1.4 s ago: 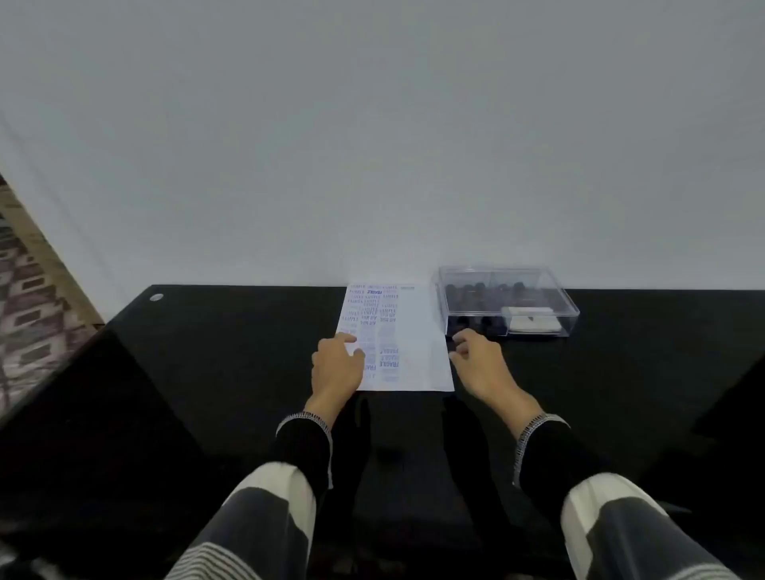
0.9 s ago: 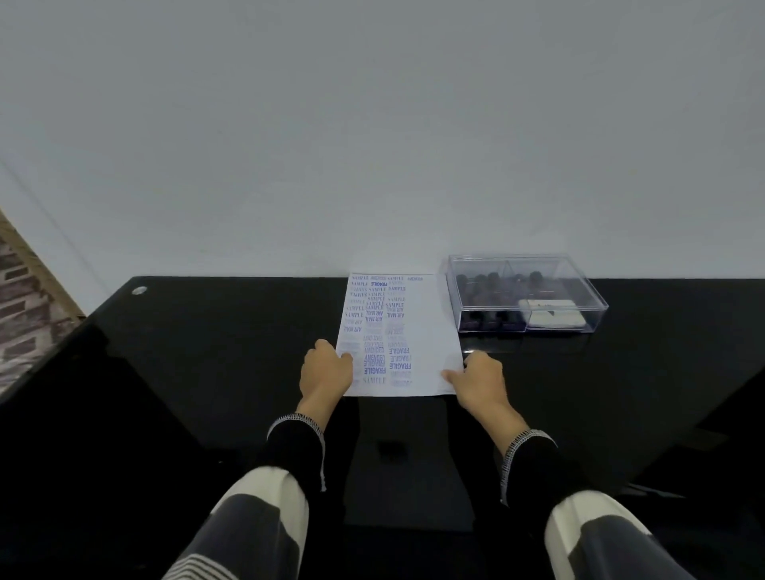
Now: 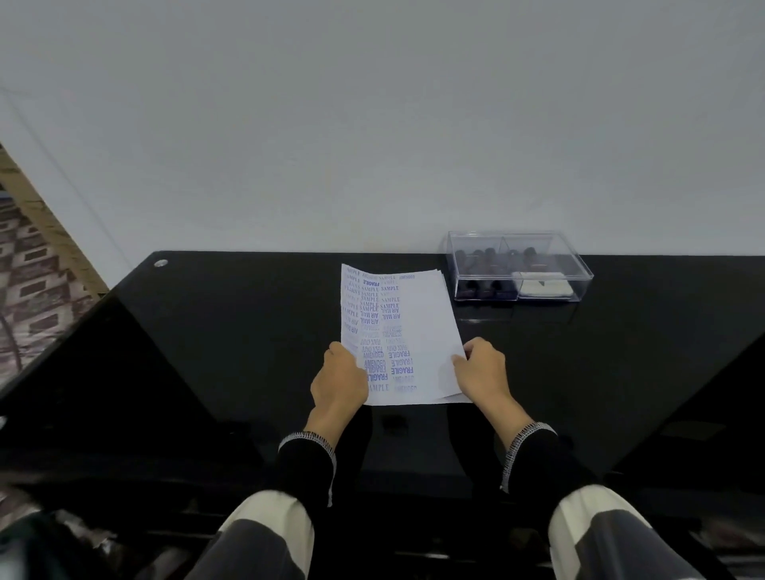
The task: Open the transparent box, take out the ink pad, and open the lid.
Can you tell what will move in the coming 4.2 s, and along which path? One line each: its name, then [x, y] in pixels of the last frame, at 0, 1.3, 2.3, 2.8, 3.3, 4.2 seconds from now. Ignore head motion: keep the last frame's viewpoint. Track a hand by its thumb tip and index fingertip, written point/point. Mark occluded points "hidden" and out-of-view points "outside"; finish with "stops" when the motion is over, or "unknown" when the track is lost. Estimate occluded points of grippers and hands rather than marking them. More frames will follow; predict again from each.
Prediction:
transparent box with hinged lid: [516, 268] [519, 266] [529, 295] [547, 340] [566, 338] [546, 326]
left hand: [350, 362]/[346, 357] [460, 282]/[465, 279] [425, 346]/[410, 330] stops
right hand: [459, 355]/[460, 357] [528, 350]/[529, 339] [500, 321]/[510, 313] [518, 379]/[513, 375] [532, 363]/[525, 363] [495, 282]/[486, 285]

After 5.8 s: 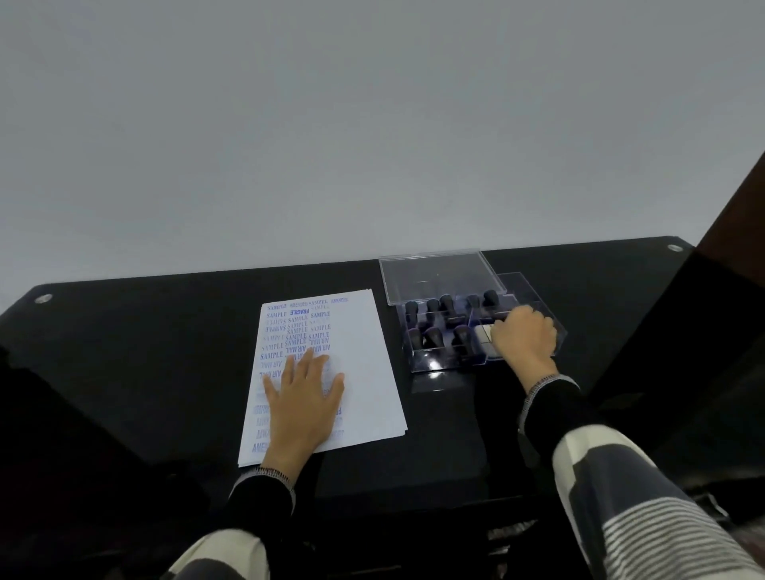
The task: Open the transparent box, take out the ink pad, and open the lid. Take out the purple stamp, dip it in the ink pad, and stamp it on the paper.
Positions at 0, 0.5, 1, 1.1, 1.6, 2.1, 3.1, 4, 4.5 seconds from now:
stack of stamped white paper: [320, 368] [320, 368] [320, 368] [320, 368] [320, 368] [320, 368] [320, 368] [329, 378] [330, 384]
Artline ink pad: [493, 340] [496, 332] [441, 293] [433, 299] [424, 378] [427, 418] [479, 425] [471, 417] [471, 417]
left hand: [338, 374]/[324, 353] [350, 368]/[349, 370] [439, 334]/[400, 269] [433, 333]/[403, 272] [398, 348]/[411, 363] [394, 373]/[404, 392] [293, 386]/[275, 368] [267, 394]/[274, 401] [268, 396]/[276, 398]
right hand: [503, 323]/[525, 316] [507, 312]/[527, 293] [456, 274]/[463, 250] [446, 282]/[451, 256] [457, 355]/[442, 336] [461, 386]/[448, 378] [462, 377]/[457, 373] [399, 391]/[406, 386] [393, 399]/[403, 381]

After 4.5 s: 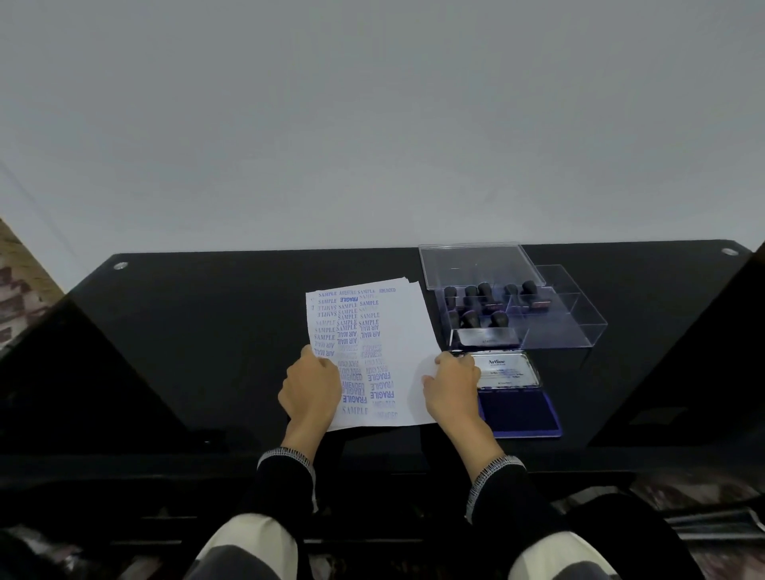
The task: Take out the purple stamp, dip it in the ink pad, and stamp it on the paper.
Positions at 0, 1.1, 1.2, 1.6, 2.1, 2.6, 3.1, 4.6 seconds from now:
purple-topped stamp: [500, 322] hidden hidden hidden [499, 309] [544, 367] [533, 353] [520, 367]
left hand: [316, 359]/[322, 363] [388, 350]/[386, 336] [389, 354]/[387, 340] [389, 355]/[386, 341] [390, 364]/[394, 358] [499, 441]/[483, 372] [514, 420]/[488, 362] [342, 343]/[308, 332]
right hand: [430, 372]/[440, 357] [487, 307]/[494, 302] [499, 301]/[507, 301] [491, 310]/[507, 305] [492, 300]/[506, 299] [555, 343]/[550, 350] [546, 330]/[541, 338] [509, 365]/[516, 368]

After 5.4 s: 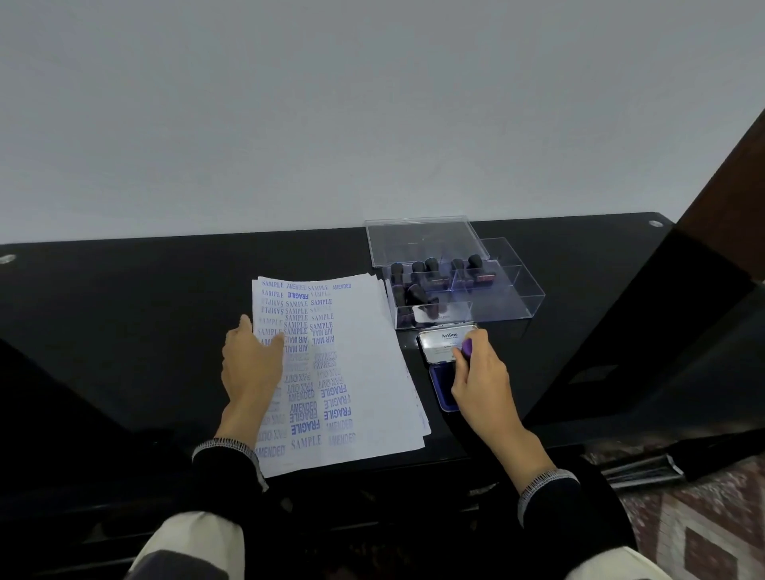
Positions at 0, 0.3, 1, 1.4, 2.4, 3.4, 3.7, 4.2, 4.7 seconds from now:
stack of stamped white paper: [331, 365] [334, 375] [334, 382] [330, 391] stops
purple-topped stamp: [466, 352] [467, 352] [468, 352] [430, 326] [337, 289] [336, 291] [336, 291] [370, 254] [380, 262]
left hand: [281, 333]/[257, 319] [277, 336]/[275, 329] [272, 361]/[234, 334] [267, 365]/[232, 340] [301, 338]/[291, 314] [303, 337]/[291, 314] [303, 337]/[291, 314] [301, 337]/[291, 316] [304, 341]/[302, 327]
right hand: [456, 350]/[462, 355] [457, 350]/[463, 355] [457, 350]/[463, 355] [415, 317]/[420, 323] [329, 284]/[332, 280] [329, 287]/[332, 279] [329, 288]/[332, 277] [368, 244]/[368, 245] [384, 253]/[381, 252]

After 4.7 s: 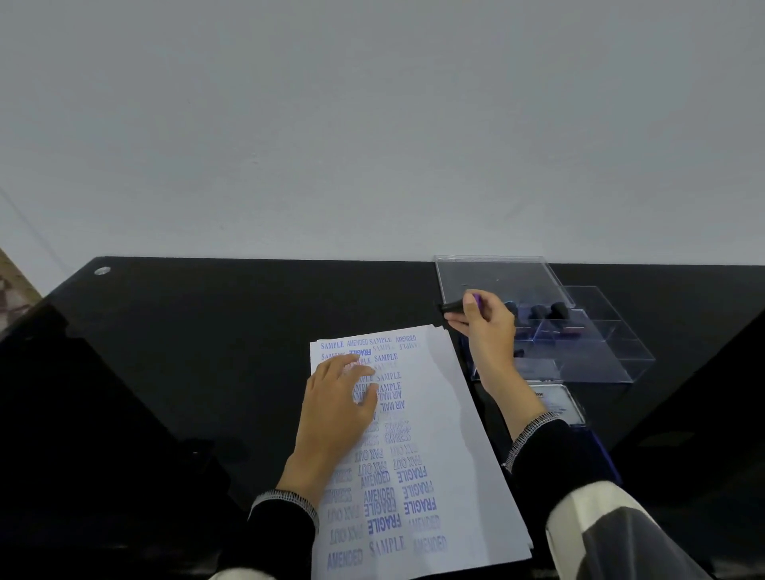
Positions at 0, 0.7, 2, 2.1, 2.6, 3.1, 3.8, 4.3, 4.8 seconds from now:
purple-topped stamp: [461, 306] [593, 402] [550, 422] [548, 421] [541, 415] [536, 416] [537, 418] [548, 428] [532, 422]
left hand: [374, 384]/[372, 367] [477, 413]/[479, 407] [442, 394]/[449, 369] [398, 380]/[406, 361] [326, 388]/[324, 369] [330, 388]/[328, 370] stops
right hand: [468, 297]/[463, 295] [602, 391]/[597, 383] [555, 444]/[549, 434] [553, 445]/[548, 434] [547, 446]/[543, 427] [533, 445]/[533, 420] [535, 446]/[534, 421] [542, 449]/[541, 428] [515, 414]/[515, 409]

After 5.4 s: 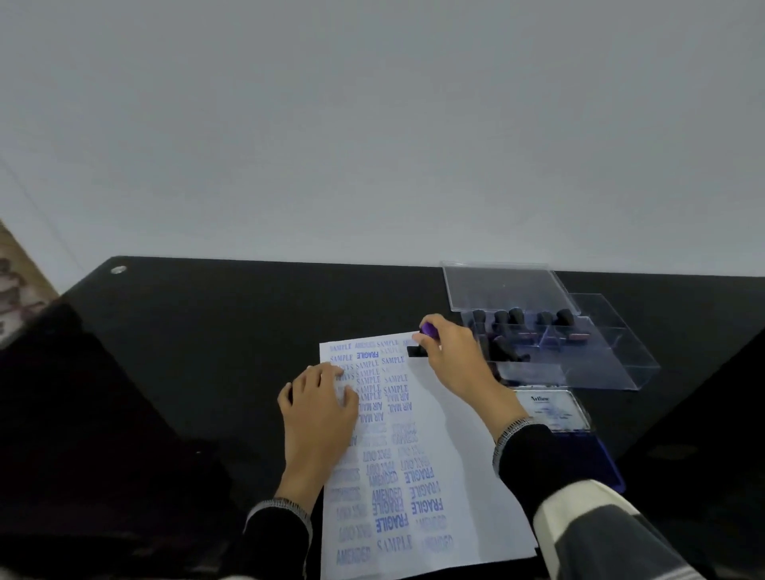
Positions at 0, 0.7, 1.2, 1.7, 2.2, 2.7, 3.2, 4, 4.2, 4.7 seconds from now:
right hand: [419, 331]/[423, 332] [411, 337]/[413, 329] [411, 342]/[414, 326] [412, 350]/[414, 335] [411, 342]/[413, 333] [411, 346]/[412, 336] [414, 351]/[414, 336] [409, 345]/[412, 334] [408, 344]/[411, 333] [411, 351]/[413, 339]

